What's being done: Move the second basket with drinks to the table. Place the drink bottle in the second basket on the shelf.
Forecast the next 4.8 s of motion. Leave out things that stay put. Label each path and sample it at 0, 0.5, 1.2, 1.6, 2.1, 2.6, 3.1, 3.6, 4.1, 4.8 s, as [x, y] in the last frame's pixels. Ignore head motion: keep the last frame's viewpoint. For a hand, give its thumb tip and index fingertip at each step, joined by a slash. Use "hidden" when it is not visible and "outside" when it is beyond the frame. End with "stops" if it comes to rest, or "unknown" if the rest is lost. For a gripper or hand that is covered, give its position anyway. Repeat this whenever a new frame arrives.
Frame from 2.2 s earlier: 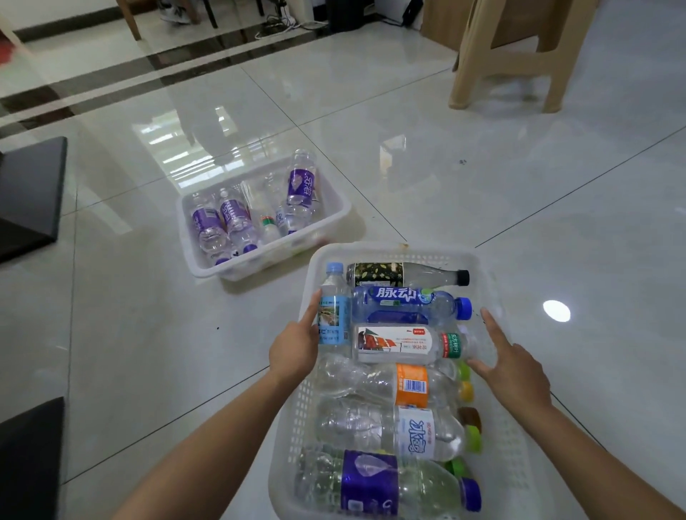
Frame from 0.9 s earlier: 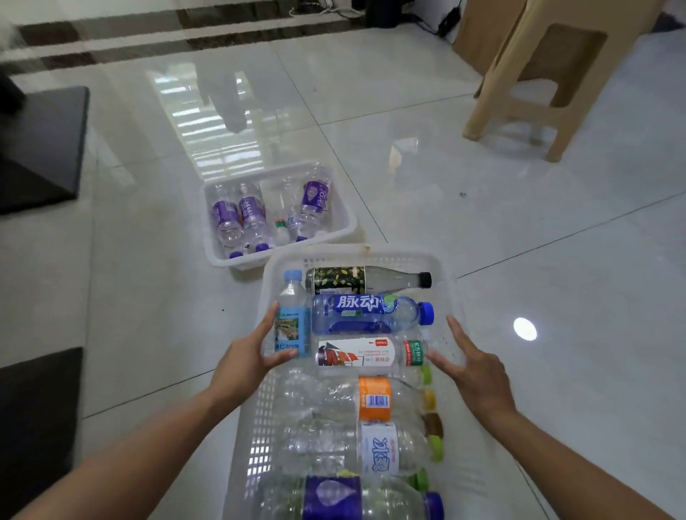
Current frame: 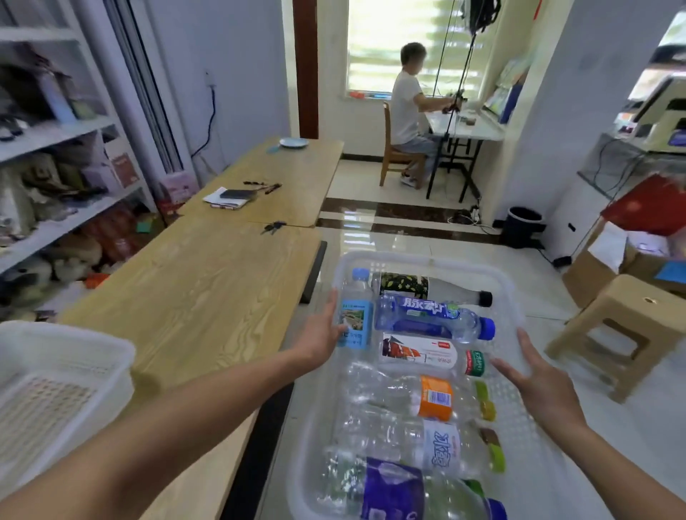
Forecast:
white plastic basket of drinks: [423, 397] outside outside outside outside outside outside outside outside outside
purple-label water bottle: [405, 493] outside outside outside outside outside outside outside outside outside
clear water bottle with lime cap: [423, 444] outside outside outside outside outside outside outside outside outside
orange-label bottle with yellow cap: [420, 395] outside outside outside outside outside outside outside outside [58, 514]
white-and-red-label tea bottle: [431, 355] [297, 517] outside outside outside outside outside outside outside [101, 461]
blue Mizone drink bottle: [431, 319] [304, 460] outside outside outside outside outside [103, 506] [66, 514] [121, 415]
black-cap bottle with dark floral label: [429, 291] [304, 413] outside outside outside [126, 487] [123, 479] [125, 454] [91, 460] [134, 382]
left hand: [346, 324]/[333, 282] outside/[142, 453] outside outside outside outside outside outside outside outside
right hand: [491, 357]/[520, 325] outside/[395, 484] outside outside outside outside outside outside outside outside/[142, 519]

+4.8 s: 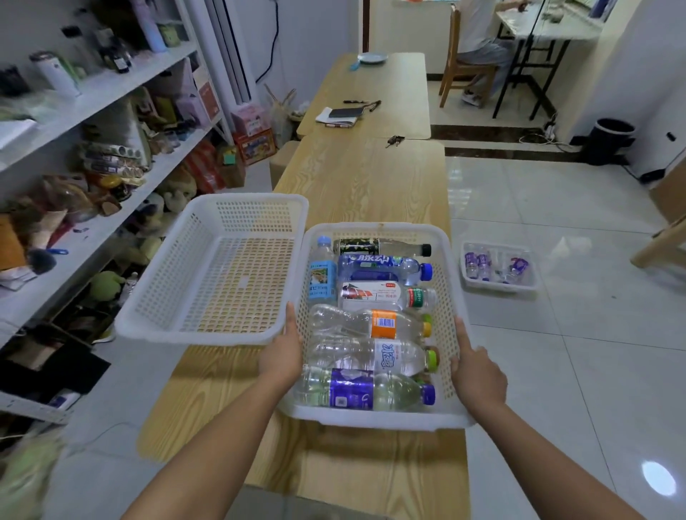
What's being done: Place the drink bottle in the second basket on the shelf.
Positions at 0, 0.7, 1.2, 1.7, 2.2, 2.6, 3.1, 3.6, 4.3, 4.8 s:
white plastic basket of drinks: [377, 327] [361, 315] stops
purple-label water bottle: [362, 390] [353, 390] [357, 382] [358, 373] [375, 381] [386, 390] [418, 479] outside hidden hidden
clear water bottle with lime cap: [371, 355] [375, 355] [369, 350] [357, 349] [369, 352] [362, 360] [401, 361] outside hidden hidden
left hand: [292, 339]/[284, 298] [344, 363]/[339, 343] [341, 359]/[346, 339] [337, 344]/[345, 337] [342, 349]/[343, 353] [346, 366]/[351, 356] [376, 394]/[391, 372] outside unknown
right hand: [454, 354]/[463, 313] [398, 366]/[449, 371] [354, 354]/[416, 369] [320, 352]/[357, 360] [348, 362]/[371, 371] [359, 384]/[377, 380] [388, 450]/[413, 441] outside unknown

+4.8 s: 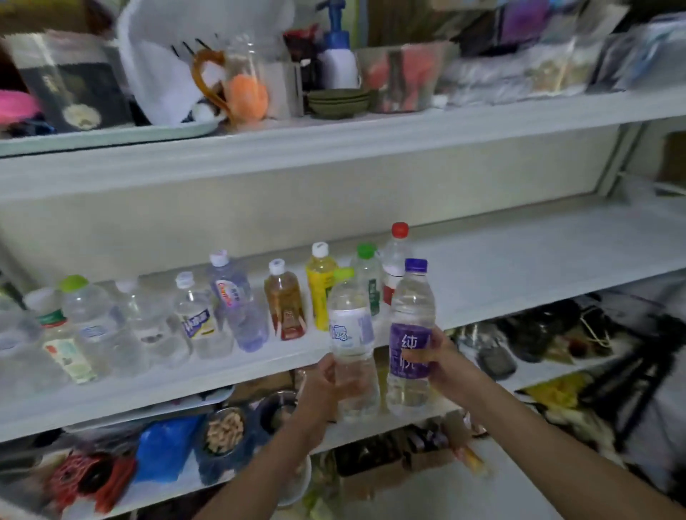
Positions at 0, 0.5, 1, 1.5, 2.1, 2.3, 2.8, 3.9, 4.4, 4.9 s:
purple-label water bottle: [411, 341] [546, 270] [523, 227] [506, 228] [487, 235] [487, 234] [490, 236] hidden hidden hidden
clear water bottle with lime cap: [353, 341] [472, 289] [455, 259] [430, 263] [415, 267] [414, 267] [412, 265] hidden hidden hidden
left hand: [368, 381]/[361, 363] [484, 324]/[466, 304] [473, 286]/[452, 269] [461, 285]/[437, 262] [445, 290]/[415, 273] [444, 290]/[414, 272] [444, 291]/[415, 281] unknown
right hand: [401, 364]/[399, 330] [515, 306]/[501, 279] [487, 272]/[479, 249] [465, 287]/[463, 259] [453, 296]/[451, 276] stops

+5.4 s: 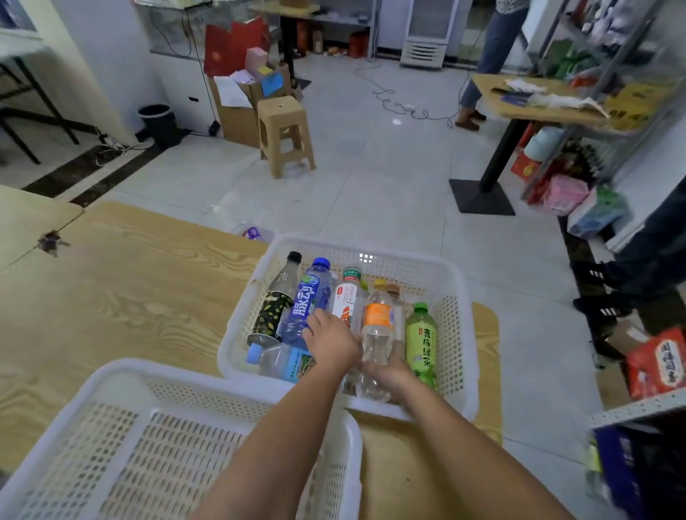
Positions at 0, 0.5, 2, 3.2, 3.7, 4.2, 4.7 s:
orange-label bottle with yellow cap: [376, 335] [405, 337] outside hidden hidden hidden hidden
white-and-red-label tea bottle: [345, 306] [371, 320] [645, 402] hidden hidden hidden hidden
left hand: [357, 330]/[324, 314] [389, 349]/[339, 316] [629, 467]/[628, 433] unknown
right hand: [353, 360]/[377, 350] [391, 358]/[389, 360] outside unknown

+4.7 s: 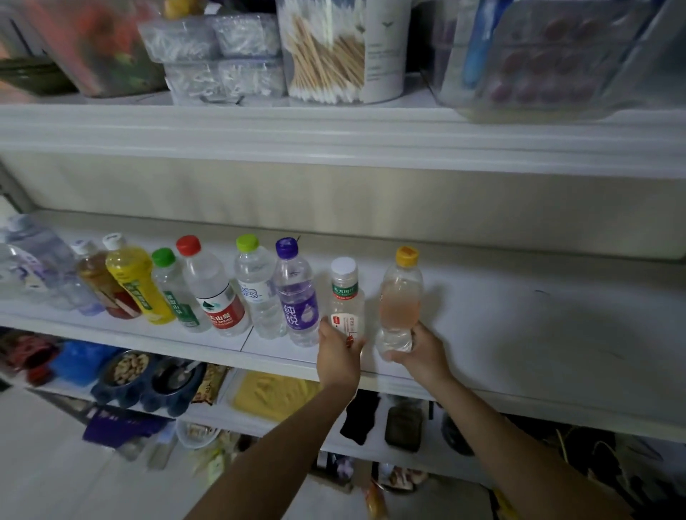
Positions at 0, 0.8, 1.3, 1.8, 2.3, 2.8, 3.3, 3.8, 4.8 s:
orange-label bottle with yellow cap: [399, 303] [382, 297] stops
left hand: [363, 339]/[333, 320] [359, 344]/[333, 327] [163, 466]/[136, 406] outside outside unknown
right hand: [383, 356]/[392, 328] [381, 360]/[400, 320] [215, 489]/[242, 407] outside outside unknown

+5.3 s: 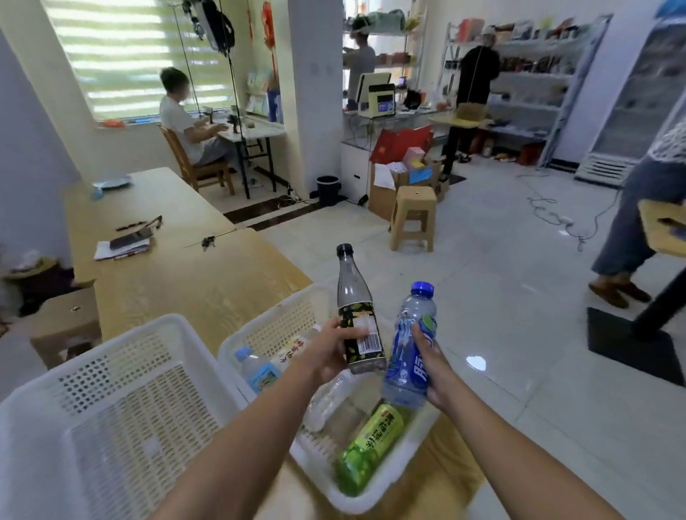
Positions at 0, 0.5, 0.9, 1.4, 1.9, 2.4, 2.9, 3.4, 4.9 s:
blue Mizone drink bottle: [411, 345] outside hidden hidden hidden hidden hidden hidden hidden
black-cap bottle with dark floral label: [358, 313] [582, 467] hidden hidden hidden hidden hidden hidden hidden
left hand: [369, 340]/[362, 323] outside/[606, 484] unknown
right hand: [404, 323]/[404, 333] outside unknown

